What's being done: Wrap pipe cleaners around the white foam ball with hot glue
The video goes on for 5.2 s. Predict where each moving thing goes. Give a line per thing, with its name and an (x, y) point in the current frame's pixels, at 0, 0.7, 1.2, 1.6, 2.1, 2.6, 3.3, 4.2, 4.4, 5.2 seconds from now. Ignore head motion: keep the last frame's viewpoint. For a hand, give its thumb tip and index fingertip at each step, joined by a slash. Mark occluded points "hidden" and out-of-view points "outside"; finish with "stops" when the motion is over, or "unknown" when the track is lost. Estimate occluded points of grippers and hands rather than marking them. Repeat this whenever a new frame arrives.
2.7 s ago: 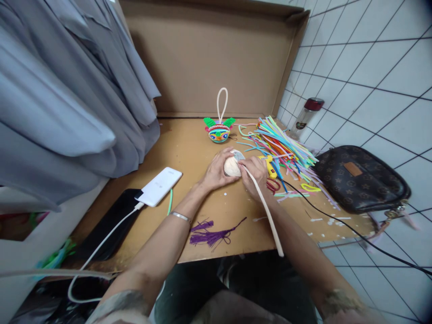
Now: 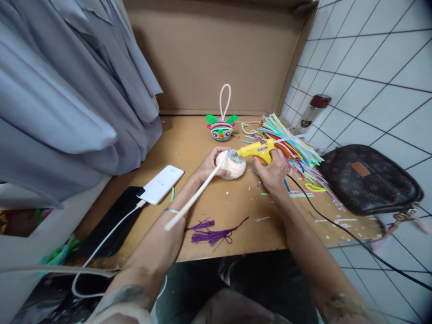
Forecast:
cream pipe cleaner: (198, 193) (210, 203) (206, 201) (207, 201) (205, 200) (205, 199) (209, 202) (203, 198) (206, 201) (202, 198)
right hand: (256, 157)/(262, 155) (257, 158)/(262, 159) (257, 159)/(264, 162) stops

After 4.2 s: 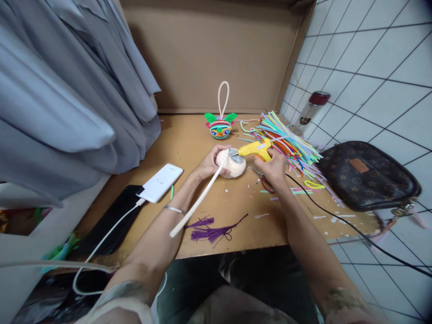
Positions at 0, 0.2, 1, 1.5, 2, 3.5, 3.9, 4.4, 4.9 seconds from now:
cream pipe cleaner: (202, 196) (205, 199) (201, 196) (204, 196) (213, 201) (204, 199) stops

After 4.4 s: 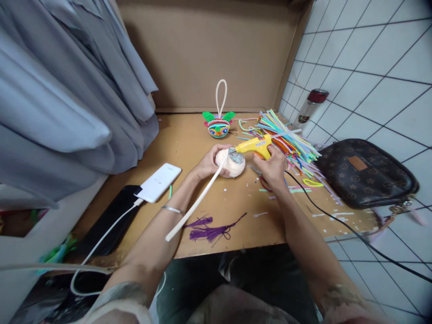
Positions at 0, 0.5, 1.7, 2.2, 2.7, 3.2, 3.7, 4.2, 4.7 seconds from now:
cream pipe cleaner: (200, 196) (201, 197) (204, 197) (210, 203) (275, 190) (285, 177) (277, 183) (273, 186) (261, 202)
yellow hot glue gun: (257, 146) (257, 147) (261, 156) (266, 162) stops
left hand: (228, 176)/(228, 150) (228, 176)/(228, 149) (228, 176)/(227, 150) (231, 177)/(229, 150) (230, 176)/(231, 150) (229, 177)/(230, 151) (229, 176)/(229, 151) (227, 165)/(229, 150) (227, 151)/(226, 152)
right hand: (255, 155)/(262, 156) (255, 155)/(261, 157) (259, 161)/(267, 161) (229, 168)/(228, 156) (243, 158)/(237, 157) (240, 159)/(237, 162) (238, 161)/(235, 163) (237, 163)/(233, 166) (234, 165)/(230, 167)

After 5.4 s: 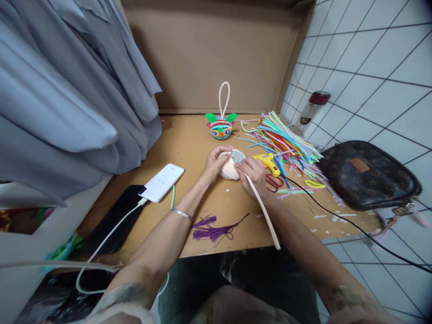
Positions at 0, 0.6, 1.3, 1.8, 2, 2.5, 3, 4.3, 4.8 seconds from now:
cream pipe cleaner: (262, 206) (263, 205) (260, 206) (261, 207) (260, 207) (262, 206) (261, 207) (247, 214) (245, 215)

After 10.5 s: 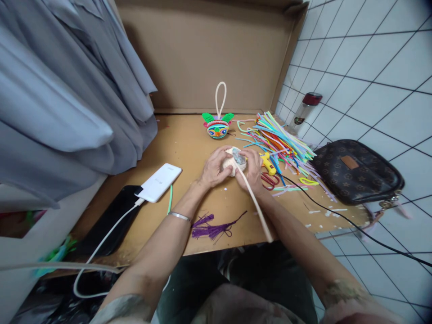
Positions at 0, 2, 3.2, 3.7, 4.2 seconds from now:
foam ball wrapped in cream pipe cleaners: (234, 161) (233, 163) (233, 162) (222, 155) (224, 157)
cream pipe cleaner: (255, 200) (188, 167) hidden (174, 165) (180, 168)
yellow hot glue gun: (267, 161) (267, 161) (267, 161) (257, 160) (264, 146)
left hand: (232, 167)/(232, 159) (239, 176)/(233, 154) unknown
right hand: (236, 168)/(237, 154) (242, 157)/(237, 151) (245, 155)/(238, 156) (253, 160)/(264, 157) (260, 154)/(267, 151)

